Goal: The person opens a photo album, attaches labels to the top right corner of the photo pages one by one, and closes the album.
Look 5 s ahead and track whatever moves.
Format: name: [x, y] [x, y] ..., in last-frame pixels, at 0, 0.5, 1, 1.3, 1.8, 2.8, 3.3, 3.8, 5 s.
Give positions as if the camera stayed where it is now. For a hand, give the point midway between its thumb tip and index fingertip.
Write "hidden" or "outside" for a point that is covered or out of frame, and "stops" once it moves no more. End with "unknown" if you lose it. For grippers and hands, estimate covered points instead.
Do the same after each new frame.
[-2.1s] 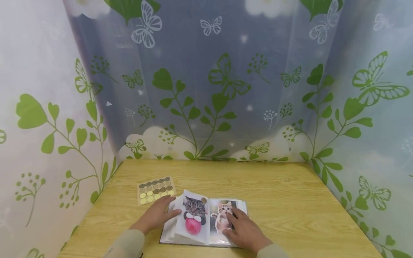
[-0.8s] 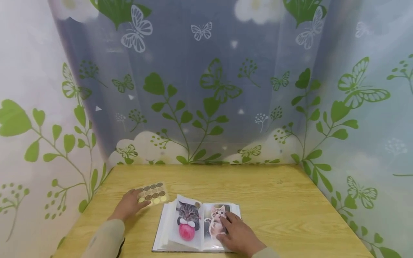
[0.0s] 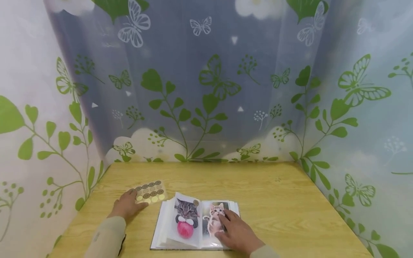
sheet of round gold stickers: [150, 192] [150, 192] [152, 188] [154, 185] [168, 182] [171, 172] [190, 179] [207, 188] [210, 191]
round gold sticker: [146, 196] [146, 194] [147, 189] [148, 186] [164, 182] [168, 170] [186, 176] [203, 185] [210, 192]
left hand: [146, 194] [146, 193] [147, 190] [149, 187] [162, 182] [165, 170] [182, 176] [198, 184] [189, 181]
right hand: [216, 219] [216, 219] [216, 219] [216, 219] [217, 219] [218, 214] [218, 206] [221, 193] [228, 195]

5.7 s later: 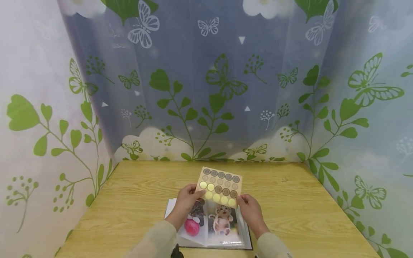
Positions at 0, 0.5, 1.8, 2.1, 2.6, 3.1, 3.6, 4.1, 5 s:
sheet of round gold stickers: [219, 188] [218, 187] [214, 189] [213, 189] [213, 191] [212, 192] [212, 193] [212, 194] [215, 196]
round gold sticker: [218, 189] [218, 187] [217, 193] [218, 194] hidden hidden hidden hidden [221, 198]
left hand: [204, 186] [208, 187] [211, 191] [213, 192] stops
right hand: [236, 194] [236, 194] [222, 192] [218, 192] [217, 193] [218, 193] stops

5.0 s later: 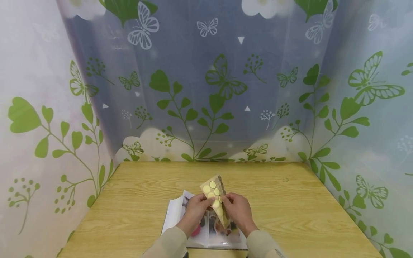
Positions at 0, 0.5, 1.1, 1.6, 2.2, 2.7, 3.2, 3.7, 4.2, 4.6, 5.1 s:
sheet of round gold stickers: [216, 196] [217, 197] [212, 198] [190, 189] [156, 189] [144, 197] stops
round gold sticker: [221, 198] [224, 197] [227, 198] [230, 200] [233, 203] [233, 204] [237, 204] stops
left hand: [215, 195] [212, 194] [206, 191] [188, 185] [152, 188] [139, 196] [148, 189] [179, 182] [205, 194] [216, 213] [223, 225]
right hand: [221, 194] [224, 194] [228, 194] [232, 197] [234, 199] [235, 200] [239, 198] [241, 199] stops

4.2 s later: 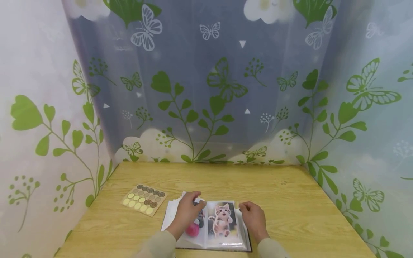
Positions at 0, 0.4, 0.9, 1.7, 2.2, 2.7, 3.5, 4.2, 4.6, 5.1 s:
left hand: [204, 195] [215, 214] [221, 227] stops
right hand: [239, 201] [240, 202] [241, 201] [233, 197] [231, 199] [228, 203] [226, 207] [222, 205] [221, 205] [221, 209]

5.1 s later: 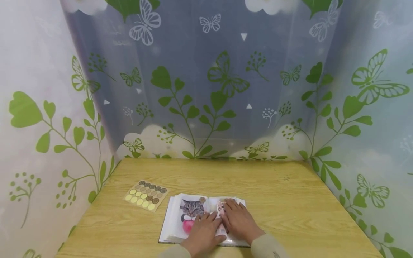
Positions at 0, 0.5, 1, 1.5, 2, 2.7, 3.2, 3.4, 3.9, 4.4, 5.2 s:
right hand: [222, 205] [229, 205] [230, 203] [225, 202] [227, 203] [230, 202] [236, 205] [239, 205] [241, 206] [242, 208] [239, 210]

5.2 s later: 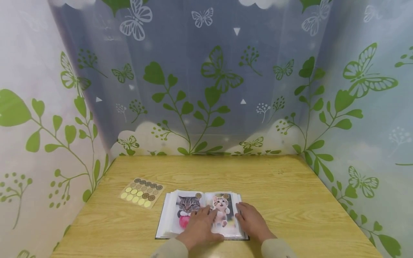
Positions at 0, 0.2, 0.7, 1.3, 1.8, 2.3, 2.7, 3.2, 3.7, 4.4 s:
left hand: [220, 219] [219, 219] [217, 218] [221, 218] [220, 217] [221, 219] [220, 217] [217, 213] [210, 210] [212, 207]

